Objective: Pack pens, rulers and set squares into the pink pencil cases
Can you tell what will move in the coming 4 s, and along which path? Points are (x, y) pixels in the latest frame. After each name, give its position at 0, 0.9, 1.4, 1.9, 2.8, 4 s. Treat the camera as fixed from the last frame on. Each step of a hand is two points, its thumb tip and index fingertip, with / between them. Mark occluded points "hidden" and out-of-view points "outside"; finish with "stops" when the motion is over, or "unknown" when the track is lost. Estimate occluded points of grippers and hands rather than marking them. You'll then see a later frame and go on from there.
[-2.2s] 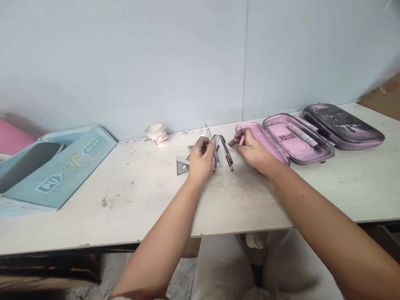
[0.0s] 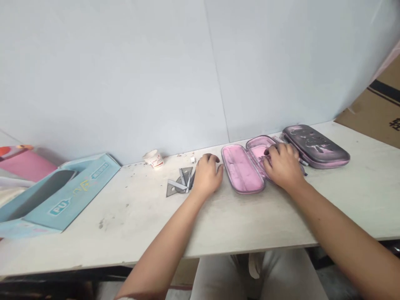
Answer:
short black tube: hidden (211, 169) (267, 158) (274, 168) (274, 173) (274, 173)
red and black pencil: (213, 184) (213, 184) (213, 184) (213, 184) (212, 188) (219, 165)
left hand: (223, 166)/(221, 162) (206, 173)/(207, 170) (265, 168)/(266, 162) (270, 170)/(269, 167) (194, 180)/(197, 177) (196, 161)/(194, 157)
right hand: (265, 158)/(266, 154) (208, 168)/(209, 167) (268, 159)/(269, 157) (282, 161)/(284, 159) (211, 191)/(216, 188) (224, 169)/(225, 171)

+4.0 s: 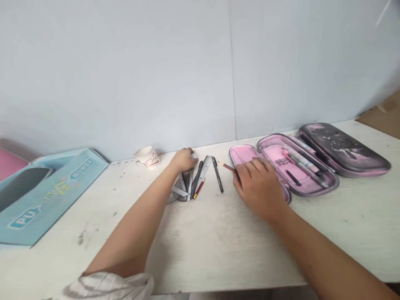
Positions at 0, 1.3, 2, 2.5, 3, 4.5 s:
red and black pencil: (232, 169) (230, 184) (231, 189) (232, 192) (233, 194) (239, 177)
white pencil sharpener: (193, 155) (217, 184) (218, 186) (222, 188) (223, 190) (209, 183)
left hand: (199, 160)/(195, 155) (226, 188)/(224, 178) (227, 194)/(227, 181) (229, 196)/(231, 184) (230, 198)/(232, 185) (219, 187)/(219, 176)
right hand: (238, 176)/(238, 177) (242, 184)/(234, 183) (240, 186)/(235, 188) (238, 186)/(241, 195) (236, 184)/(241, 197) (246, 174)/(244, 172)

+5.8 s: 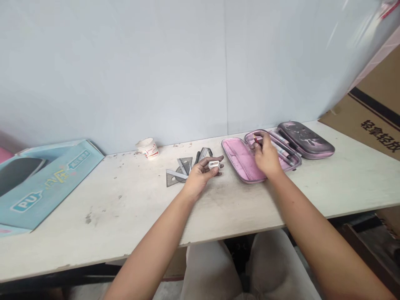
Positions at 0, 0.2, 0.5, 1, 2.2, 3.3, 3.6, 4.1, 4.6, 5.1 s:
red and black pencil: (258, 142) (258, 140) (262, 148) (270, 154) stops
red pencil with yellow end: hidden hidden hidden (195, 175) (195, 175) (195, 175) (195, 175) (195, 175) (227, 163) (262, 150)
white pencil sharpener: (214, 164) (214, 164) (214, 165) (140, 178) (132, 168) (245, 137) (258, 130) (256, 137) stops
left hand: (221, 168)/(221, 161) (221, 169)/(221, 161) (222, 169)/(222, 162) (144, 179)/(148, 173) (124, 169)/(127, 168) (241, 142)/(244, 136) (247, 139)/(254, 130) (208, 147)/(213, 145) (200, 165)/(198, 163) (255, 149)/(254, 148)
right hand: (257, 145)/(255, 135) (257, 145)/(253, 131) (262, 149)/(263, 147) (202, 150)/(203, 149) (137, 169)/(141, 167) (250, 139)/(247, 135) (265, 130)/(262, 130) (226, 148)/(225, 149) (205, 164)/(206, 165) (259, 151)/(259, 153)

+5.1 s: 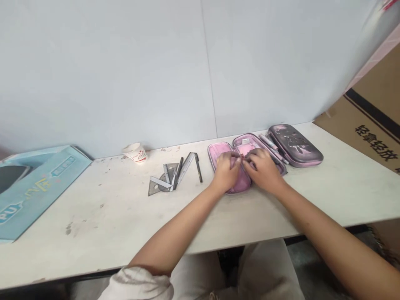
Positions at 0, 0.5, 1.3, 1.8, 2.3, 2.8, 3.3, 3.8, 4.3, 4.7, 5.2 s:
red pencil with yellow end: (246, 161) hidden hidden hidden (257, 174) stops
black pen with clip: (199, 168) (199, 168) (203, 173) (221, 158) (199, 164) (211, 166) (209, 172) (225, 157) (239, 161) (250, 164) (250, 164)
black pen: (178, 172) (178, 172) (178, 172) (178, 172) (178, 172) (178, 172) (178, 172) (178, 172) (178, 169) (179, 166) (240, 149)
left hand: (239, 160)/(239, 158) (223, 170)/(224, 164) (193, 182)/(193, 169) (201, 168)/(198, 168) (194, 172)/(198, 166) (192, 173)/(198, 174) (194, 178)/(201, 174) (215, 177)/(223, 167) (189, 177)/(185, 169) (178, 178)/(179, 179) (239, 174)/(238, 166)
right hand: (243, 162)/(245, 163) (230, 163)/(234, 160) (212, 172)/(219, 169) (236, 162)/(236, 159) (214, 170)/(211, 169) (227, 163)/(224, 162) (224, 169)/(218, 168) (234, 164)/(235, 163) (223, 171)/(226, 168) (182, 177)/(187, 177) (243, 161)/(247, 159)

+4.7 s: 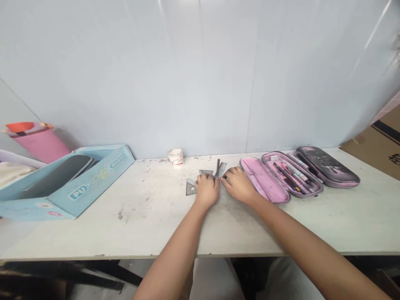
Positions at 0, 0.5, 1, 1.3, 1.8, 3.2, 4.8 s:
black pen: (217, 169) (278, 158) (289, 170) (296, 178) hidden hidden hidden
narrow grey set square: (206, 173) (206, 173) (206, 173) (206, 176) (207, 180) (210, 182) (258, 170)
grey protractor: (204, 183) (204, 183) (204, 183) (204, 185) (205, 189) (207, 192) hidden
left hand: (217, 179)/(215, 182) (278, 180)/(275, 174) (264, 178)/(261, 174) (222, 179)/(223, 175) (200, 169)/(205, 171) (197, 170)/(205, 170) (223, 172)/(223, 169)
right hand: (223, 177)/(225, 179) (281, 170)/(282, 169) (279, 170)/(279, 169) (245, 176)/(246, 177) (209, 179)/(214, 175) (215, 169)/(211, 167) (252, 170)/(248, 170)

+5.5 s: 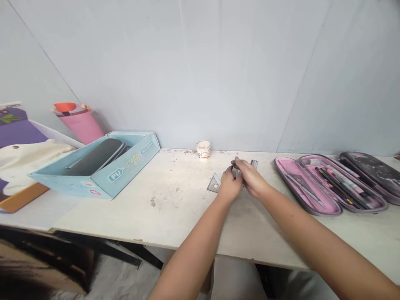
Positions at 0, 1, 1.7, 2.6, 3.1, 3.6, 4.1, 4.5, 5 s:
grey protractor: (236, 172) (307, 177) hidden hidden hidden hidden hidden hidden hidden
grey straight ruler: (253, 167) (253, 167) (253, 167) (295, 160) (299, 175) (309, 188) stops
wide grey set square: (214, 183) (214, 183) (214, 183) (214, 183) (214, 183) (221, 188) (213, 183) (305, 164) (304, 181)
left hand: (241, 171)/(239, 167) (310, 189)/(301, 176) (245, 158)/(249, 156) (311, 186)/(305, 170) (296, 192)/(290, 180) (217, 194)/(217, 189) (212, 187)/(217, 183) (254, 182)/(258, 176) (295, 191)/(297, 181)
right hand: (236, 158)/(230, 163) (314, 173)/(310, 166) (274, 146)/(260, 154) (299, 172)/(293, 158) (305, 176)/(296, 171) (232, 178)/(226, 177) (224, 193)/(215, 187) (304, 169)/(302, 160) (377, 177)/(371, 175)

